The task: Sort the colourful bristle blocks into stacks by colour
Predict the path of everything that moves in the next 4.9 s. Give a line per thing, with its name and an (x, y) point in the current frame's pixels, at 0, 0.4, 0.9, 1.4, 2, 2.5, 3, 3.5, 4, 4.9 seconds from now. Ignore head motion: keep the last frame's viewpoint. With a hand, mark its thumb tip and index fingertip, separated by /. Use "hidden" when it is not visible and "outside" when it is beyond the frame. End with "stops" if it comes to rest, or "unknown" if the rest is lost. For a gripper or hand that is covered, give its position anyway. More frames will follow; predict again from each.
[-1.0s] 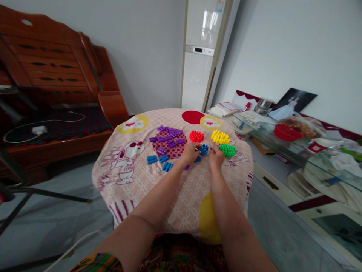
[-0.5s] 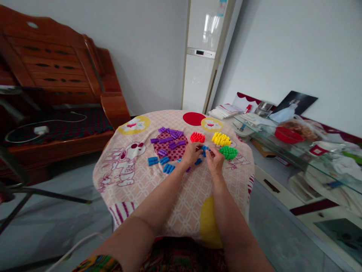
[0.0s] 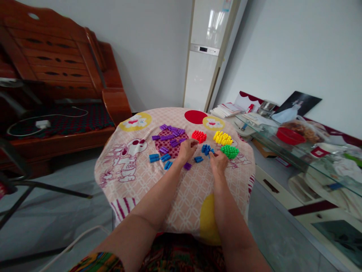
blue bristle block: (199, 159) (199, 159) (201, 158) (205, 154) (207, 155) (207, 155) (207, 155) hidden hidden hidden
blue bristle block: (166, 158) (166, 158) (166, 158) (166, 158) (166, 158) (166, 158) (191, 151) (202, 151) stops
purple bristle block: (174, 144) (174, 144) (174, 144) (174, 144) (174, 144) (174, 144) (174, 144) (174, 144) (174, 144) (186, 145)
left hand: (194, 147)/(199, 143) (195, 152)/(197, 151) (197, 161)/(198, 160) (204, 158)/(206, 156) (200, 154)/(201, 150) (164, 160)/(167, 157) (189, 150)/(191, 148) (203, 153)/(201, 149) (203, 157)/(204, 151) (182, 143)/(184, 137)
right hand: (212, 151)/(212, 155) (218, 150)/(213, 155) stops

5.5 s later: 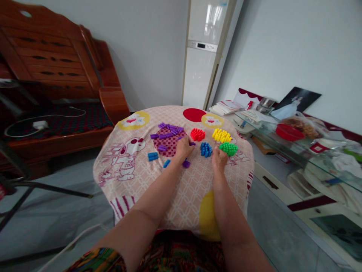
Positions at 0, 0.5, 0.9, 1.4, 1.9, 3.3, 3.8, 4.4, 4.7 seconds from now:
purple bristle block: (180, 138) (180, 138) (180, 138) (180, 138) (182, 140) (198, 150) (198, 150) (197, 147) (184, 144)
purple bristle block: (192, 144) (192, 147) (196, 145) (198, 146) (200, 148) (200, 148) (200, 148) (199, 146) (188, 144)
left hand: (191, 145)/(190, 144) (192, 152)/(191, 148) (198, 151)/(196, 146) (199, 153)/(199, 145) (184, 144)/(186, 138) (179, 146)/(179, 140) (182, 146)/(184, 140) (199, 153)/(201, 144) (178, 142)/(178, 136)

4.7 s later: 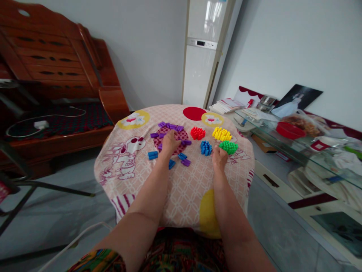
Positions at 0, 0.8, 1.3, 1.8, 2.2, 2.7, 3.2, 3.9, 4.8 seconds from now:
blue bristle block: (182, 156) (195, 149) (200, 146) (201, 147) hidden hidden hidden hidden hidden
blue bristle block: (171, 164) (171, 164) (171, 164) (171, 164) (176, 158) (198, 148) stops
left hand: (178, 141)/(178, 135) (192, 147)/(194, 144) (198, 150)/(200, 144) (181, 150)/(181, 146) (176, 159)/(179, 153) (199, 152)/(197, 146) (199, 152)/(199, 143) (197, 152)/(198, 141) (157, 155)/(157, 153)

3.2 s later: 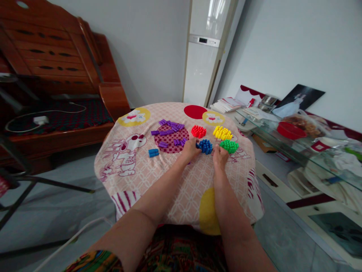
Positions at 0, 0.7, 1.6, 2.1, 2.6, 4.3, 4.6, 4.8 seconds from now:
blue bristle block: (154, 153) (154, 153) (154, 156) (186, 149) (205, 149) hidden hidden hidden
left hand: (199, 151)/(199, 142) (197, 151)/(199, 139) (158, 153)/(158, 150) (185, 147)/(188, 145) (201, 152)/(207, 152) (179, 121)/(175, 123) (182, 127)/(177, 126) (181, 128)/(177, 126)
right hand: (217, 145)/(212, 151) (217, 145)/(212, 151) (217, 145)/(212, 151) (217, 145)/(212, 151) (217, 145)/(211, 150) (214, 158)/(208, 166) (212, 160)/(207, 169) (210, 162)/(206, 171)

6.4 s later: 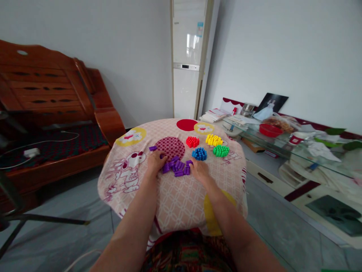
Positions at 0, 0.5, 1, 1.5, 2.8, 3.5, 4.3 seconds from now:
purple bristle block: (189, 163) (214, 163) (215, 166) stops
purple bristle block: hidden hidden (178, 162) (199, 163) (212, 167) stops
left hand: (165, 157)/(165, 155) (164, 152)/(164, 150) (181, 163)/(182, 161) (198, 164)/(199, 158) (216, 175)/(213, 162) (174, 157)/(174, 153) (174, 159)/(175, 157)
right hand: (190, 164)/(190, 160) (216, 165)/(216, 166) (216, 168)/(217, 169) (220, 163)/(218, 168) (224, 163)/(219, 167) stops

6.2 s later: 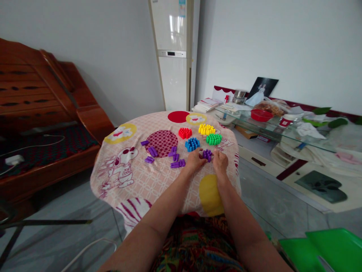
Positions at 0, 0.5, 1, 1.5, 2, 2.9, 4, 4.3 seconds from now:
purple bristle block: (182, 163) (182, 163) (182, 163) (182, 163) hidden hidden (197, 155) (199, 154)
purple bristle block: (153, 151) (153, 151) (152, 149) (152, 148) (196, 152) (203, 155) stops
left hand: (205, 161)/(203, 151) (175, 153)/(174, 151) (159, 150)/(152, 145) (155, 148)/(151, 143) (196, 157)/(199, 151) (187, 152)/(188, 144) (196, 158)/(200, 155) (198, 158)/(201, 152)

